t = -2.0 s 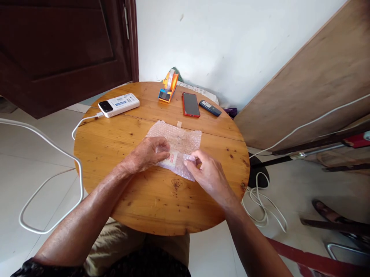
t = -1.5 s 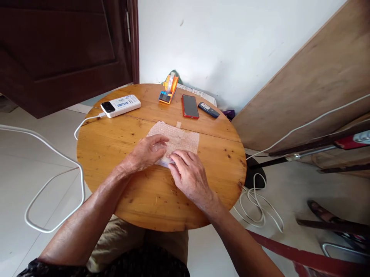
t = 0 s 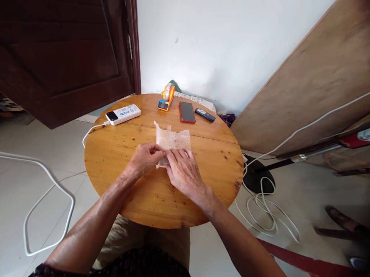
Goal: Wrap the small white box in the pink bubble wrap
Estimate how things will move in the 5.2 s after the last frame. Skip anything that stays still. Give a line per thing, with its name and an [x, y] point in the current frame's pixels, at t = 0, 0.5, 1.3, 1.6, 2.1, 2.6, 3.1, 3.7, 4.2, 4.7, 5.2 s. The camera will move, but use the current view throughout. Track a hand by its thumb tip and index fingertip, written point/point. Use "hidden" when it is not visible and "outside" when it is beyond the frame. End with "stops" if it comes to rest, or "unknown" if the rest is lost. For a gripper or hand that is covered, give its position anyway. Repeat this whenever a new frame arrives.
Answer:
pink bubble wrap sheet: [172, 145] [175, 151] [171, 148] [170, 146] [170, 146] [171, 146] [171, 146] [169, 144] [170, 144] [168, 158] [169, 155]
left hand: [161, 155]/[163, 156] [162, 159]/[167, 159] [165, 160]/[171, 158] [163, 160]/[168, 148] [164, 157]/[166, 156] [166, 159]/[167, 158] [166, 159]/[175, 155] [165, 157]/[174, 153] [165, 155]/[170, 151] [166, 158]/[166, 150] [163, 160]/[169, 149]
right hand: [169, 163]/[162, 156] [193, 164]/[196, 154] [172, 152]/[176, 138] [173, 160]/[173, 142] [183, 153]/[178, 138] [178, 139]/[171, 141] [178, 138]/[178, 133] [169, 133]/[173, 134] [172, 136]/[173, 136] [169, 165]/[166, 161] [177, 155]/[172, 154]

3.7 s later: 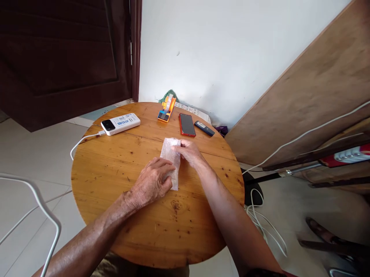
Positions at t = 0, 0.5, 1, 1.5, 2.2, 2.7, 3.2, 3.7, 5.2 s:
pink bubble wrap sheet: [171, 160] [172, 161] [170, 178] [171, 174] [167, 170] [165, 170] [166, 171] [164, 170] [165, 166]
left hand: [167, 176]/[177, 171] [166, 173]/[172, 168] [167, 176]/[167, 168] [164, 180]/[171, 166] [162, 163]/[162, 166] [168, 170]/[169, 159] [169, 166]/[167, 158] [166, 160]/[165, 159] [163, 161]/[159, 150]
right hand: [171, 148]/[174, 148] [175, 153]/[176, 153] [171, 186]/[168, 183] [180, 174]/[174, 174] [165, 181]/[166, 158] [169, 161]/[167, 164] [171, 161]/[166, 162] [169, 164]/[163, 165] [169, 174]/[166, 163]

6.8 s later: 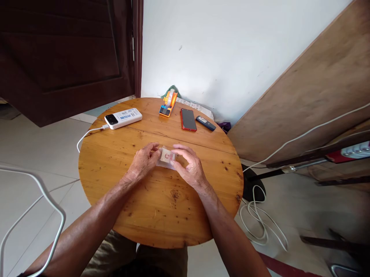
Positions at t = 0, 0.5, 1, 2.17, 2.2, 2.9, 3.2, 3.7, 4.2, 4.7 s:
pink bubble wrap sheet: [166, 158] [167, 159] [169, 159] [168, 157] [168, 157] [167, 161] [168, 161] [174, 165] [172, 161] [176, 162]
small white box: [168, 157] [167, 157] [169, 157] [169, 157] [169, 157] [168, 159] [168, 161] [172, 167] [171, 164] [173, 171]
left hand: [159, 151]/[160, 145] [163, 155]/[162, 146] [167, 156]/[163, 146] [162, 158]/[162, 144] [162, 158]/[162, 144] [163, 161]/[163, 146] [169, 162]/[163, 144] [173, 175]/[172, 146] [171, 172]/[171, 143] [177, 174]/[170, 142]
right hand: [173, 160]/[171, 153] [173, 154]/[168, 156] [174, 153]/[170, 157] [170, 165]/[169, 147] [170, 166]/[169, 147] [174, 157]/[171, 158] [179, 155]/[176, 157] [195, 146]/[191, 147] [180, 153]/[181, 143] [190, 148]/[189, 146]

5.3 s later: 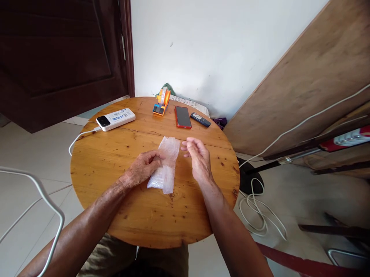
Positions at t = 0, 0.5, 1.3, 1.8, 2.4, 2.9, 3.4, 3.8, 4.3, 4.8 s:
pink bubble wrap sheet: [165, 165] [164, 167] [166, 158] [166, 156] [165, 151] [165, 165] [162, 166] [161, 166] [161, 161] [161, 161]
small white box: [164, 176] [163, 178] [163, 161] [163, 161] [163, 161] [163, 161] [163, 161] [169, 157] [206, 150] [206, 150]
left hand: [164, 164]/[164, 160] [161, 164]/[164, 148] [162, 155]/[153, 158] [149, 153]/[146, 157] [146, 151]/[152, 144] [145, 144]/[147, 151] [148, 159]/[152, 151] [158, 173]/[160, 145] [162, 177]/[164, 150] [163, 178]/[162, 152]
right hand: [189, 142]/[188, 141] [164, 160]/[165, 154] [176, 151]/[176, 149] [180, 152]/[179, 152] [186, 147]/[186, 141] [178, 195]/[170, 190] [172, 165]/[172, 159] [173, 162]/[170, 147] [204, 146]/[205, 137] [176, 155]/[174, 147]

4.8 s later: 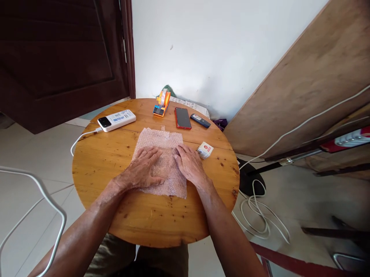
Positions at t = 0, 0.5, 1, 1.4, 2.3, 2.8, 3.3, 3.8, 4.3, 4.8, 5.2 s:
small white box: [205, 150] [205, 150] [205, 150] [205, 150] [204, 150] [204, 144] [151, 162] [175, 157] [171, 157] [164, 160] [163, 160]
left hand: [163, 178]/[162, 153] [158, 168]/[154, 147] [151, 158]/[149, 146] [151, 159]/[149, 147] [163, 184]/[168, 164] [167, 191]/[172, 165] unknown
right hand: [175, 155]/[173, 148] [179, 155]/[177, 148] [182, 155]/[178, 149] [183, 155]/[178, 149] [198, 150]/[203, 136] [201, 147]/[206, 136] [154, 166]/[151, 150] [176, 160]/[173, 147] [174, 165]/[169, 151] [169, 168]/[165, 153] [168, 168]/[164, 153]

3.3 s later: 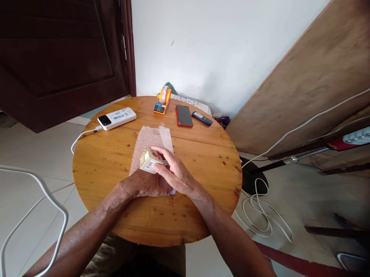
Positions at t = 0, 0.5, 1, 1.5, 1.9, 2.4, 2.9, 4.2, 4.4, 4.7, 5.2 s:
pink bubble wrap sheet: [157, 159] [159, 159] [160, 159] [160, 159] [160, 159] [161, 160] [162, 160] [161, 148] [160, 147] [159, 147] [162, 152]
small white box: [151, 161] [176, 155] [172, 156] [165, 158] [164, 159] [165, 158] [165, 159] [165, 157] [166, 157] [165, 157] [164, 161]
right hand: [155, 164]/[151, 148] [178, 159]/[175, 145] [175, 163]/[171, 150] [171, 166]/[167, 152] [169, 167]/[165, 152] [169, 167]/[165, 151] [174, 164]/[172, 150] [180, 160]/[177, 165] [179, 156]/[175, 159] [173, 152]/[172, 153] [168, 162]/[165, 158]

